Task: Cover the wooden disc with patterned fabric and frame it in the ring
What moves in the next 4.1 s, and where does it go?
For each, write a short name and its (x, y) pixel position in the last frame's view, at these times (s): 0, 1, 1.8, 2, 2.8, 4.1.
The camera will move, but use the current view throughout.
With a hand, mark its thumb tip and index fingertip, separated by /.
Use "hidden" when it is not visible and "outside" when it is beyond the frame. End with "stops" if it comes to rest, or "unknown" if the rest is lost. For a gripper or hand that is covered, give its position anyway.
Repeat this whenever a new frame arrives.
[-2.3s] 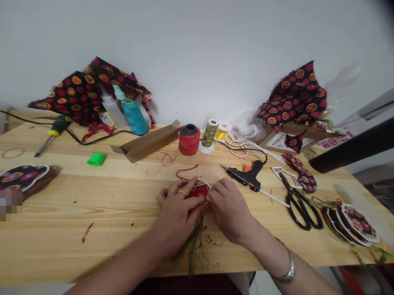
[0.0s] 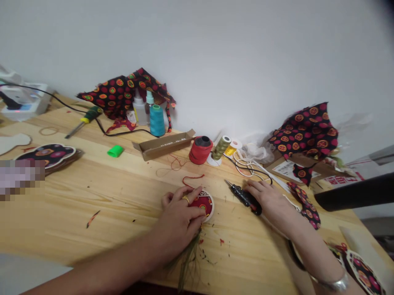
black hot glue gun: (248, 199) (258, 226) (250, 230) stops
right hand: (257, 195)/(241, 190) (246, 236)/(241, 221) (235, 239)/(239, 228) (235, 238)/(239, 228) (234, 237)/(240, 230) (234, 236)/(242, 231)

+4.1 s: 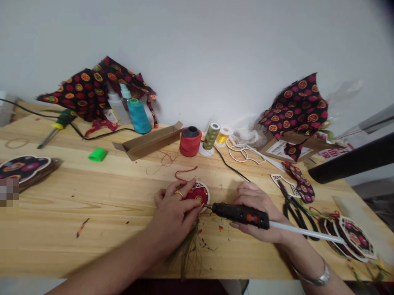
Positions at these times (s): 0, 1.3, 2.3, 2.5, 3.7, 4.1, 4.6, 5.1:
black hot glue gun: (244, 215) (244, 215) (244, 214) (245, 215) (250, 182) stops
right hand: (230, 223)/(238, 216) (229, 223)/(239, 216) (229, 222)/(239, 216) (229, 222)/(238, 216) (213, 198)/(209, 201) (208, 198)/(204, 202) (206, 201)/(202, 202) (205, 201)/(202, 204)

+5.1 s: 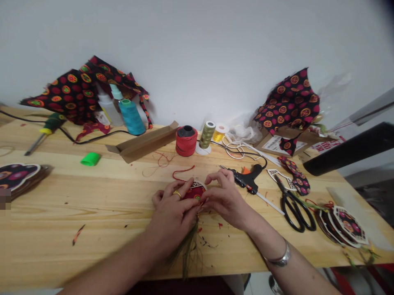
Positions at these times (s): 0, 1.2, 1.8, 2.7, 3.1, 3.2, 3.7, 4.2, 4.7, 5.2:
right hand: (203, 200)/(201, 203) (203, 200)/(202, 205) (204, 200)/(203, 207) (205, 200)/(202, 207) (207, 197)/(204, 206) (209, 194)/(205, 203) (202, 202)/(202, 206) (202, 200)/(203, 207) (203, 201)/(200, 206) (219, 195)/(216, 202)

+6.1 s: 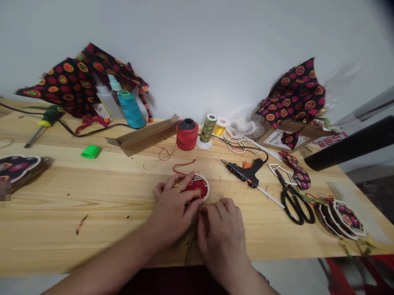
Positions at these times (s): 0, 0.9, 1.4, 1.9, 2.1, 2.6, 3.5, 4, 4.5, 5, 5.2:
left hand: (197, 197)/(201, 199) (191, 206)/(199, 201) (192, 206)/(200, 201) (192, 204)/(200, 201) (192, 204)/(199, 201) (191, 206)/(199, 201) (192, 205)/(200, 200) (192, 205)/(199, 200) (192, 201)/(200, 201) stops
right hand: (206, 213)/(202, 216) (209, 224)/(205, 231) (209, 226)/(206, 234) (212, 207)/(205, 207) (206, 204)/(198, 204) (202, 203)/(196, 205) (204, 203)/(201, 206) (203, 203)/(200, 206) (204, 203)/(200, 208) (216, 206)/(204, 202) (217, 210)/(202, 202)

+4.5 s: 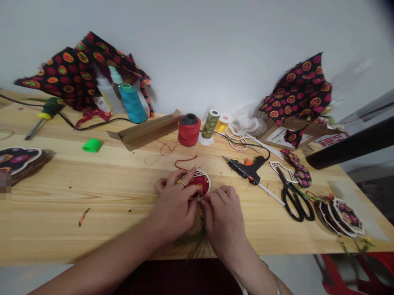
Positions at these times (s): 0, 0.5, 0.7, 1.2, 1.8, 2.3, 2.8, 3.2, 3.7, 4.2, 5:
left hand: (193, 196)/(201, 196) (194, 196)/(201, 196) (194, 196)/(201, 196) (193, 196)/(201, 195) (191, 196)/(201, 178) (188, 195)/(195, 171) (188, 196)/(194, 171) (187, 194)/(195, 171) (188, 193)/(194, 172) (178, 193)/(181, 171) (181, 193)/(185, 170)
right hand: (206, 198)/(201, 203) (217, 202)/(205, 198) (219, 206)/(203, 197) (216, 212)/(202, 199) (217, 194)/(206, 178) (203, 190)/(192, 172) (204, 190)/(194, 168) (205, 191)/(194, 171) stops

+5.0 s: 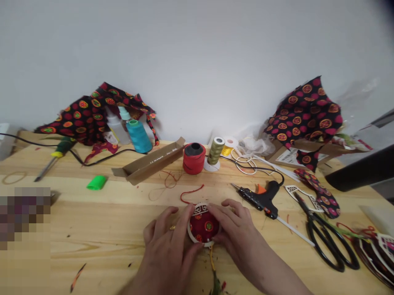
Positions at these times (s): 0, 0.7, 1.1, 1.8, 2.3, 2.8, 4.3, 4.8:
round red fabric ornament with wooden ring and green tassel: (204, 225) (204, 225) (205, 224) (203, 224) (204, 224) (204, 224) (206, 224) (209, 247)
left hand: (190, 234)/(193, 206) (192, 234)/(192, 203) (191, 232)/(192, 203) (183, 227)/(182, 214) (193, 224)/(190, 207) (198, 235)/(194, 207) (194, 234)/(193, 206) (203, 244)/(204, 222)
right hand: (217, 231)/(205, 208) (217, 231)/(207, 206) (227, 216)/(215, 201) (218, 212)/(217, 210) (217, 209)/(215, 211) (216, 209)/(214, 216) (211, 209)/(214, 218) (222, 226)/(217, 230)

